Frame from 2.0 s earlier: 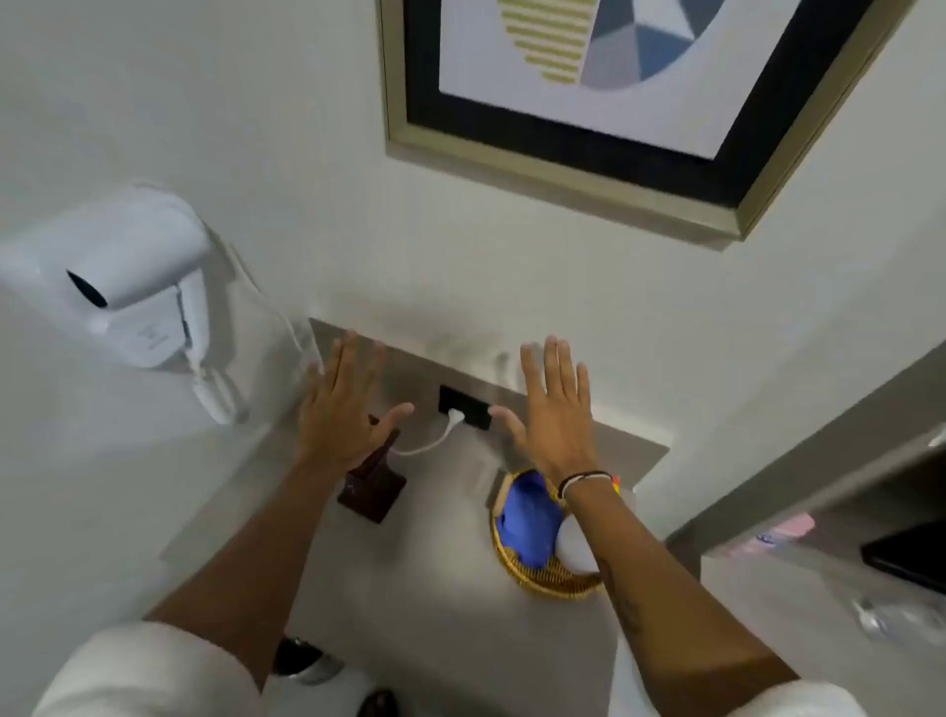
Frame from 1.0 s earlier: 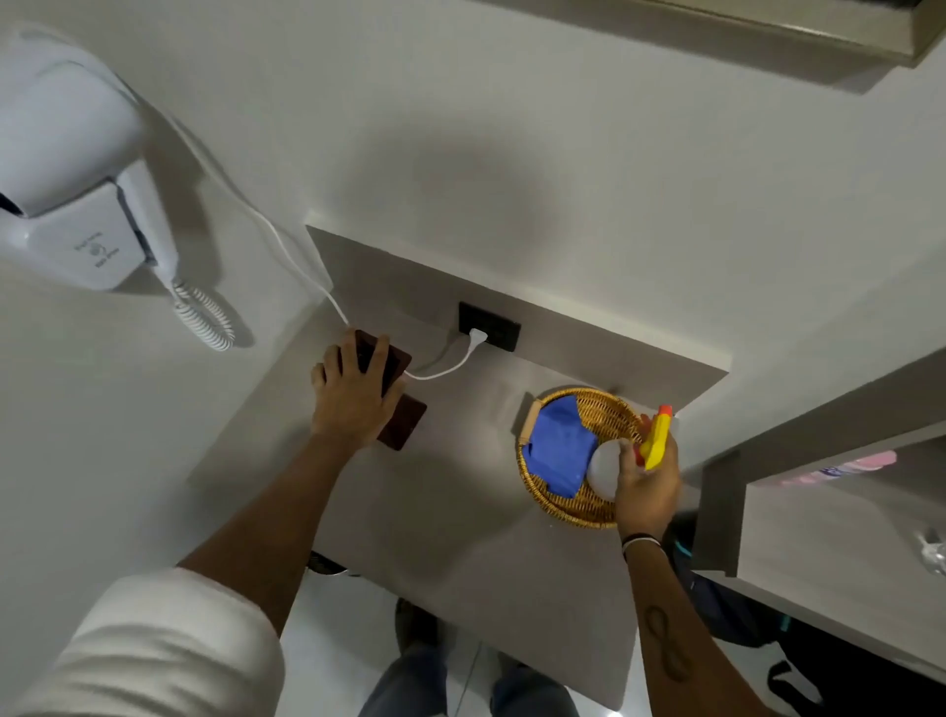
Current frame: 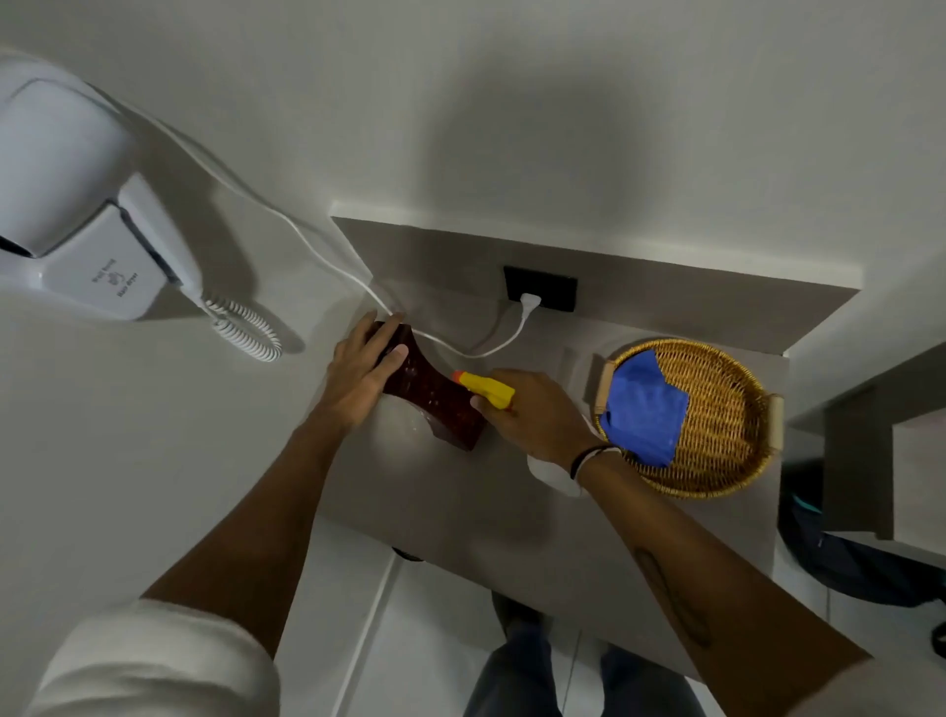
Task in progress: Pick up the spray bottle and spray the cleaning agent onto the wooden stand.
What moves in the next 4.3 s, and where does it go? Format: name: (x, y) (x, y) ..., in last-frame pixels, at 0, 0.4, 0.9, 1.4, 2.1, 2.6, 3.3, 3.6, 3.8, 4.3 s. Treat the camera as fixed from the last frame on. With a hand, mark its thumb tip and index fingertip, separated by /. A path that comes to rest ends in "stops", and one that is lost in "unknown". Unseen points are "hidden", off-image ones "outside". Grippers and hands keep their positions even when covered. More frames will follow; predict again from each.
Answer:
white spray bottle with yellow trigger: (535, 444) (542, 452) (548, 467) (554, 474) (566, 490) (567, 488) (559, 476) (566, 480) (575, 482) (598, 477)
dark red wooden stand: (430, 392) (439, 386) (445, 409) (456, 414) (480, 421) (486, 416) (464, 418) (465, 421) (484, 421) (514, 419)
left hand: (404, 345)/(400, 316) (417, 423)/(404, 320) (441, 374)/(406, 349) (441, 356)/(415, 333) (451, 437)/(441, 343) (455, 401)/(438, 368) (448, 374)/(406, 388) (447, 374)/(404, 386) (446, 366)/(423, 331) (495, 365)/(430, 365)
right hand: (477, 397)/(500, 409) (482, 405)/(491, 407) (490, 429)/(501, 431) (494, 433)/(504, 429) (510, 451)/(520, 447) (512, 455)/(520, 453) (497, 443)/(506, 440) (503, 448)/(515, 444) (513, 448)/(523, 446) (541, 438)/(548, 441)

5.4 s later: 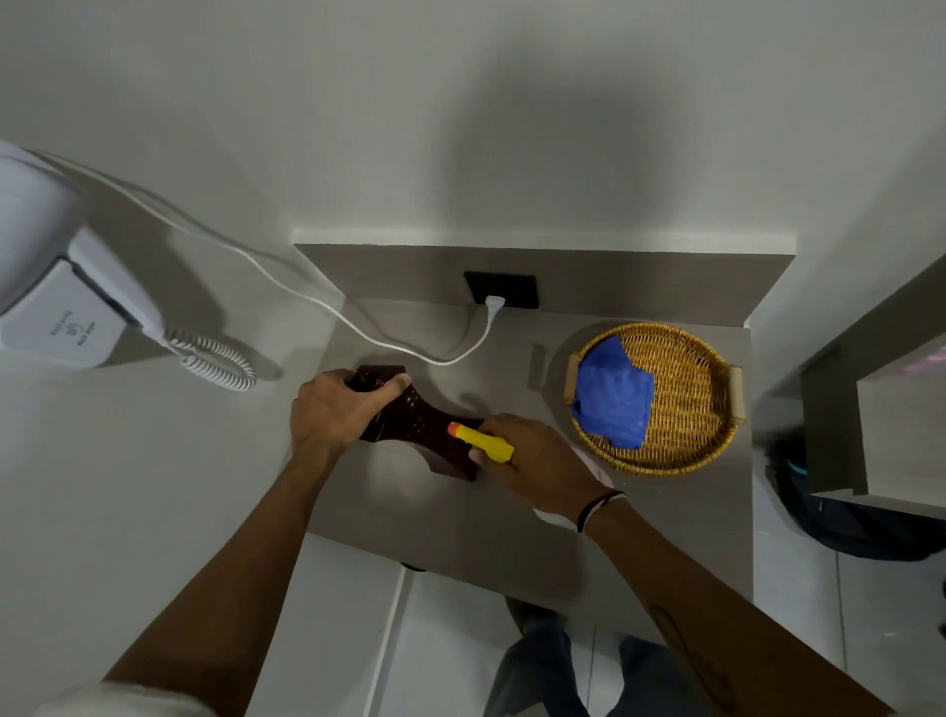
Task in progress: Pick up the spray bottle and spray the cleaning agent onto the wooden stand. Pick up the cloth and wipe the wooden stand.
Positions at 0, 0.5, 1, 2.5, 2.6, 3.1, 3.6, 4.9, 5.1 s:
white spray bottle with yellow trigger: (538, 475) (558, 472) (687, 404) (693, 394) stops
blue cloth: (612, 393) (612, 393) (612, 393) (597, 379) (601, 378) (601, 363) (440, 412) (437, 430) (445, 419)
left hand: (404, 375)/(370, 387) (400, 370)/(367, 384) (404, 373)/(367, 389) (415, 390)/(376, 402) (412, 388)/(375, 400) (388, 381)/(377, 362) (379, 381)/(373, 367) (381, 463)/(370, 381) (402, 451)/(398, 377)
right hand: (474, 446)/(480, 440) (490, 449)/(500, 449) (678, 327)/(679, 313) (587, 427)/(595, 363) (591, 422)/(597, 361) (600, 384)/(597, 353) (444, 433)/(449, 387) (449, 450)/(434, 405) (453, 448)/(448, 395)

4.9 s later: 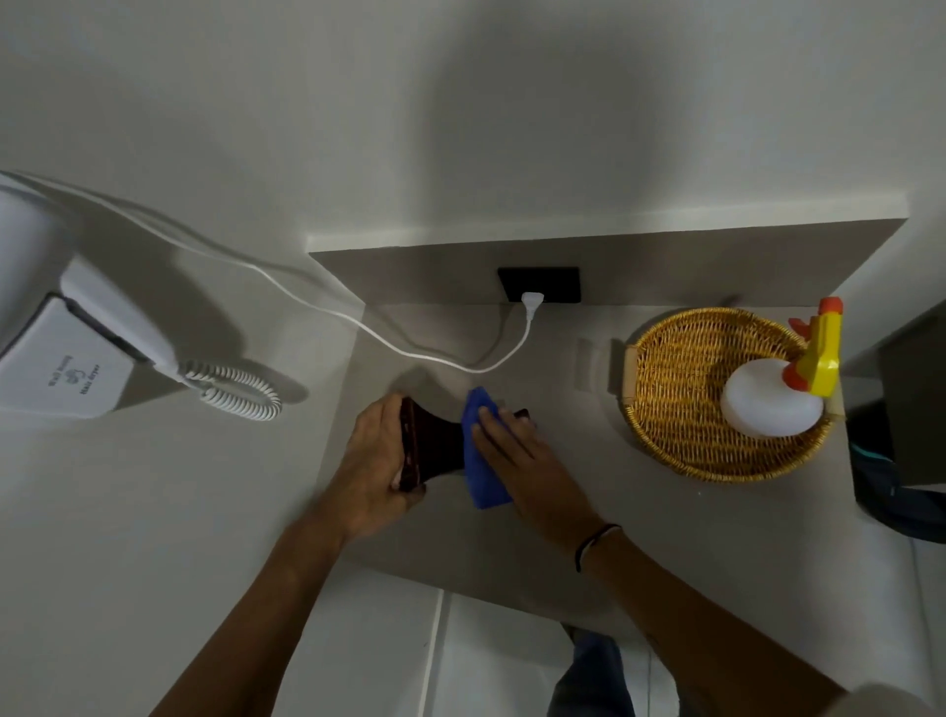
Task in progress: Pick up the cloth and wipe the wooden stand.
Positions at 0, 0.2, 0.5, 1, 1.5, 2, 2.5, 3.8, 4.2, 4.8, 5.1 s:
dark red wooden stand: (451, 445) (461, 433) (498, 439) (503, 439) (512, 435) (499, 438) (496, 441) (479, 460) (471, 450) (474, 442) (461, 438)
blue cloth: (485, 449) (494, 437) (466, 443) (466, 451) (464, 440) (542, 440) (576, 417) (503, 463) (495, 453) (511, 439) (492, 440)
left hand: (427, 492)/(407, 400) (450, 477)/(438, 393) (458, 460)/(440, 402) (458, 464)/(430, 408) (468, 464)/(439, 408) (473, 486)/(442, 391) (517, 417)/(427, 367) (514, 519)/(476, 400) (508, 502)/(468, 408) (495, 478)/(437, 401) (495, 475)/(441, 402)
right hand: (499, 469)/(479, 422) (505, 467)/(495, 409) (481, 483)/(465, 418) (477, 495)/(460, 426) (484, 478)/(461, 411) (561, 453)/(541, 403) (585, 451)/(579, 385) (503, 425)/(483, 424) (501, 436)/(486, 428) (517, 452)/(509, 421) (495, 455)/(487, 413)

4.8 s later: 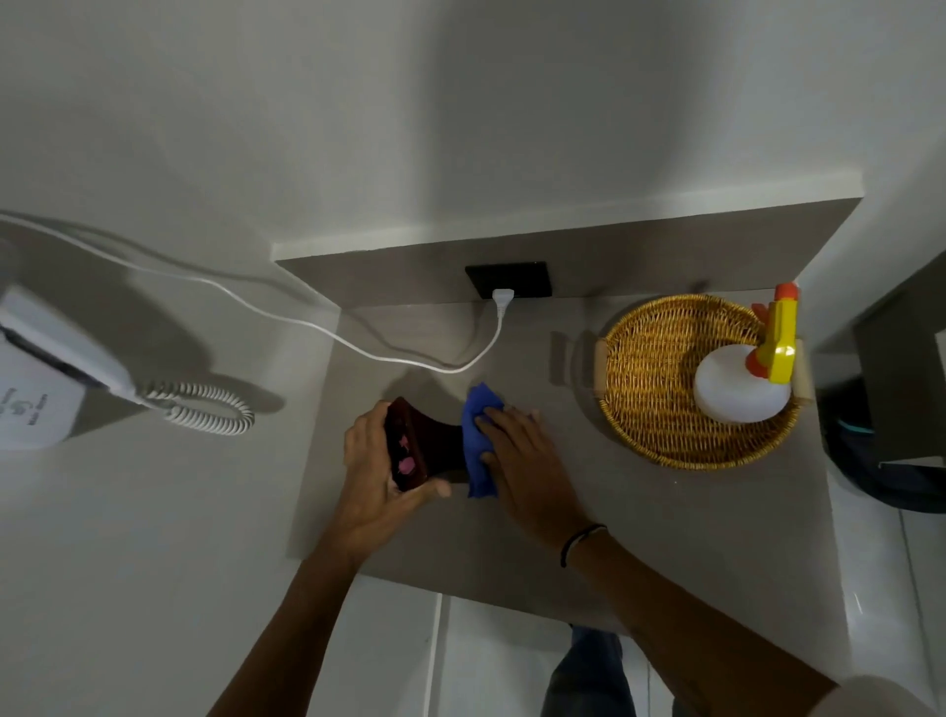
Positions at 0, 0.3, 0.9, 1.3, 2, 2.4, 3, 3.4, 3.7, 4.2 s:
dark red wooden stand: (440, 446) (428, 443) (438, 450) (471, 449) (461, 477) (432, 465) (454, 447) (444, 447) (437, 445) (431, 445)
blue cloth: (480, 441) (459, 443) (472, 444) (524, 441) (536, 448) (467, 461) (493, 446) (479, 449) (456, 441) (450, 439)
left hand: (459, 483)/(404, 407) (460, 479)/(408, 407) (472, 489)/(406, 408) (489, 476)/(417, 403) (480, 530)/(430, 390) (438, 508)/(429, 431) (456, 489)/(420, 404) (455, 490)/(422, 421) (463, 487)/(435, 427) (469, 483)/(427, 424)
right hand: (489, 452)/(482, 421) (466, 457)/(457, 415) (476, 450)/(469, 416) (536, 429)/(535, 419) (550, 426)/(538, 421) (476, 430)/(461, 431) (494, 427)/(490, 414) (476, 449)/(469, 424) (450, 414)/(449, 419) (449, 412)/(436, 415)

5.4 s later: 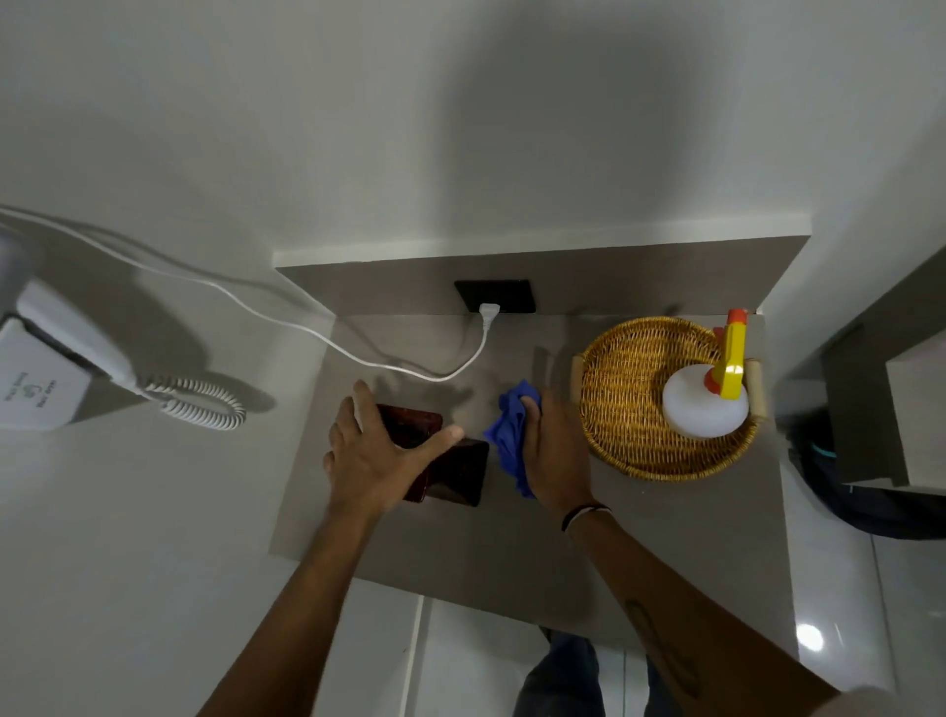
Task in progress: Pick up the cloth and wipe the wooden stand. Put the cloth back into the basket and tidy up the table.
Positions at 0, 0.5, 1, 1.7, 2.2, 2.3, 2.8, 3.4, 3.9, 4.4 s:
dark red wooden stand: (440, 464) (441, 462) (421, 452) (418, 455) (470, 448) (403, 459) (435, 443) (456, 449) stops
blue cloth: (513, 436) (492, 442) (458, 469) (460, 455) (393, 453) (427, 457) (475, 454) (583, 377) (597, 377) (580, 377)
left hand: (459, 433)/(360, 376) (440, 498)/(415, 405) (428, 495)/(405, 410) (398, 503)/(381, 427) (398, 468)/(378, 409) (397, 502)/(375, 424) (407, 488)/(406, 406) (466, 455)/(428, 371) (464, 427)/(426, 366) (450, 423)/(409, 364)
right hand: (531, 398)/(526, 415) (510, 405)/(497, 414) (455, 450)/(457, 421) (451, 440)/(449, 419) (397, 438)/(393, 405) (426, 442)/(421, 416) (474, 432)/(487, 433) (584, 371)/(607, 350) (594, 390)/(609, 349) (584, 389)/(597, 330)

